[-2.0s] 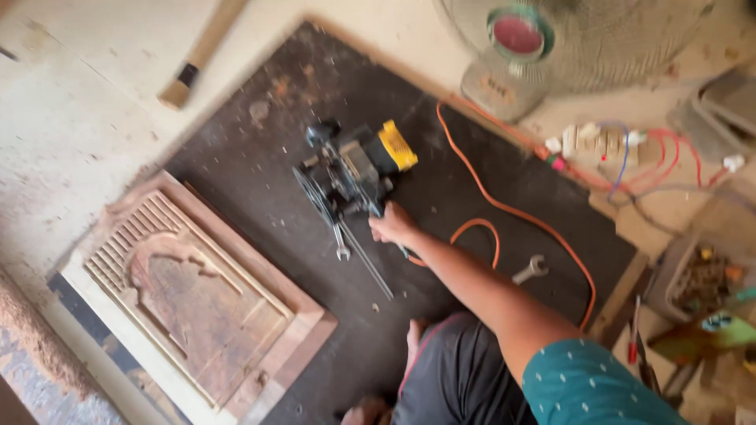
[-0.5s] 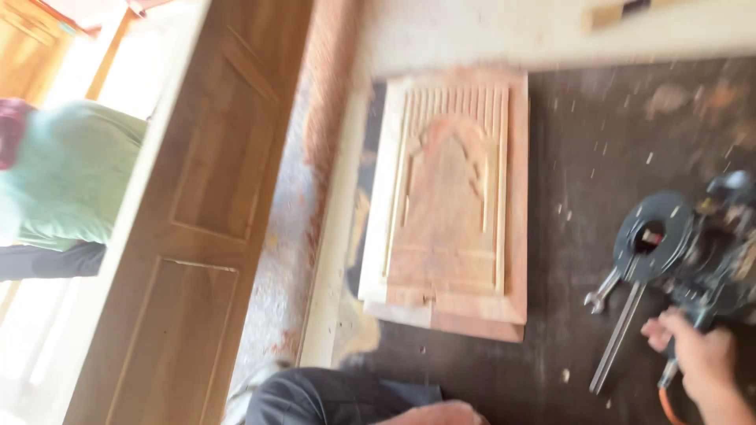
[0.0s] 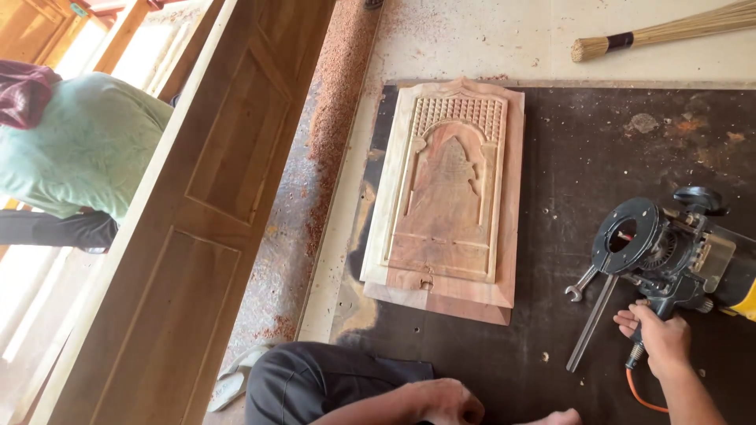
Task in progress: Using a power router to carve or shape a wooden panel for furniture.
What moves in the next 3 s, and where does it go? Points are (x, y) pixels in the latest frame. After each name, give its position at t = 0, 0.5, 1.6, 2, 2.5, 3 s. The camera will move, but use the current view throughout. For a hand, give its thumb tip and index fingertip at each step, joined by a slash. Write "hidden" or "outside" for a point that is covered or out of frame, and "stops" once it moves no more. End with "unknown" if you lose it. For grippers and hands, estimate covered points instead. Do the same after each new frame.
black and yellow power router: (679, 254) (663, 257) (671, 252) (654, 271) (669, 270) (568, 167)
left hand: outside outside outside outside/(479, 424) (390, 161)/(385, 158) (395, 159)/(389, 154)
right hand: (636, 304)/(636, 302) (623, 309)/(624, 309) (637, 309)/(639, 307) (646, 314)/(645, 317) (680, 327)/(682, 323) (608, 219)/(611, 232)

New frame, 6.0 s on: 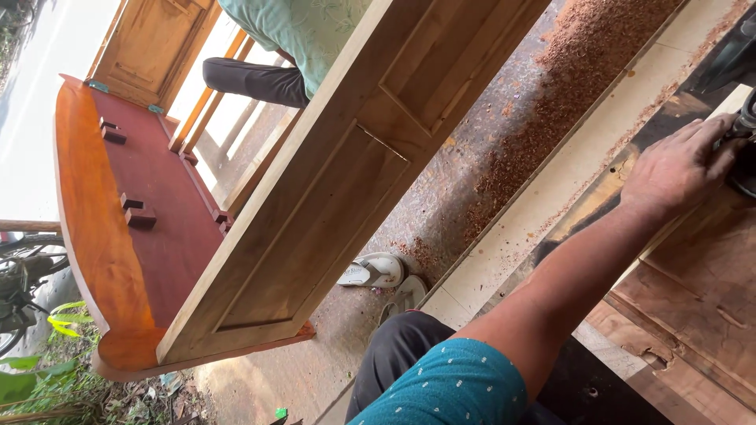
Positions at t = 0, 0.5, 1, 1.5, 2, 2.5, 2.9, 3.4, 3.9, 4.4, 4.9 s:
black and yellow power router: (744, 124) outside outside outside outside outside outside outside outside outside outside
left hand: (738, 148)/(729, 121) (730, 158)/(722, 130) (680, 163)/(679, 135) (684, 167)/(680, 141) (676, 161)/(674, 136) (668, 162)/(666, 140) (657, 150)/(654, 129) (669, 166)/(667, 144) (662, 168)/(657, 145) (653, 164)/(651, 141) (653, 160)/(652, 138)

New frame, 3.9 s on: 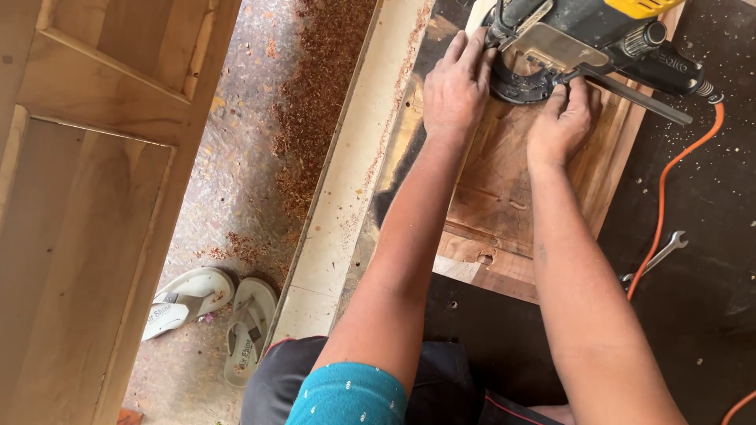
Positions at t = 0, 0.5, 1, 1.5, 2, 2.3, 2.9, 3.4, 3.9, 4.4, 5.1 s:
black and yellow power router: (579, 33) (566, 33) (566, 27) (569, 30) (572, 39) (569, 43) (560, 51) (558, 32) (570, 10) (542, 51) (540, 60)
left hand: (492, 51)/(480, 27) (486, 48)/(475, 23) (483, 45)/(473, 20) (486, 46)/(477, 19) (494, 54)/(483, 26) (492, 55)/(479, 31) (481, 74)/(469, 49) (481, 67)/(473, 42) (483, 60)/(472, 36) (479, 72)/(467, 50) (480, 76)/(470, 51)
right hand: (560, 86)/(569, 68) (556, 86)/(564, 65) (552, 82)/(562, 62) (556, 82)/(563, 65) (563, 87)/(571, 71) (562, 88)/(567, 72) (556, 102)/(562, 93) (553, 98)/(556, 89) (548, 95)/(557, 78) (543, 106)/(556, 89) (548, 108)/(553, 96)

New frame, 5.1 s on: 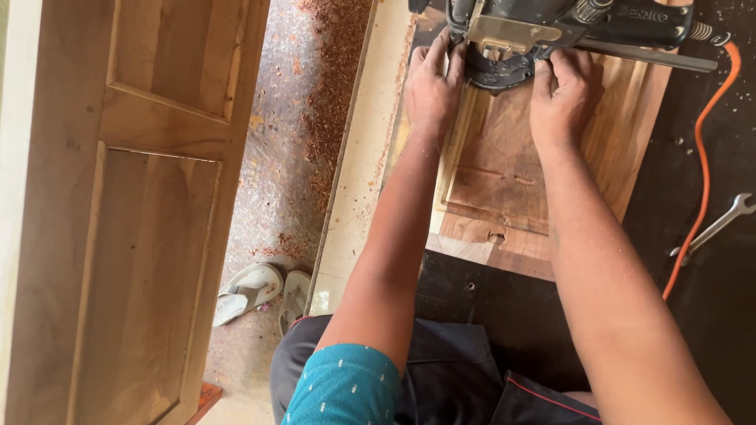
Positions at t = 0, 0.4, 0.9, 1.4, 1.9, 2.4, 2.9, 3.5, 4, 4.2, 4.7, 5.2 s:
black and yellow power router: (520, 17) (517, 16) (528, 19) (530, 25) (502, 36) (483, 41) (470, 34) (468, 34) (464, 32) (461, 34) (462, 36) (456, 41)
left hand: (461, 47)/(447, 25) (455, 50)/(440, 29) (455, 56)/(442, 34) (452, 63)/(438, 40) (445, 68)/(426, 50) (442, 71)/(421, 59) (444, 73)/(426, 62) (442, 77)/(423, 67) (445, 78)/(427, 68) (444, 79)/(427, 71) (442, 83)/(423, 73) (440, 85)/(424, 77)
right hand: (540, 63)/(543, 50) (536, 65)/(542, 51) (533, 70)/(539, 53) (530, 73)/(534, 60) (528, 74)/(530, 57) (528, 71)/(530, 59) (530, 71)/(531, 62) (532, 72)/(536, 62) (536, 71)/(540, 54) (536, 72)/(540, 56) (532, 75)/(539, 71) (530, 75)/(533, 67)

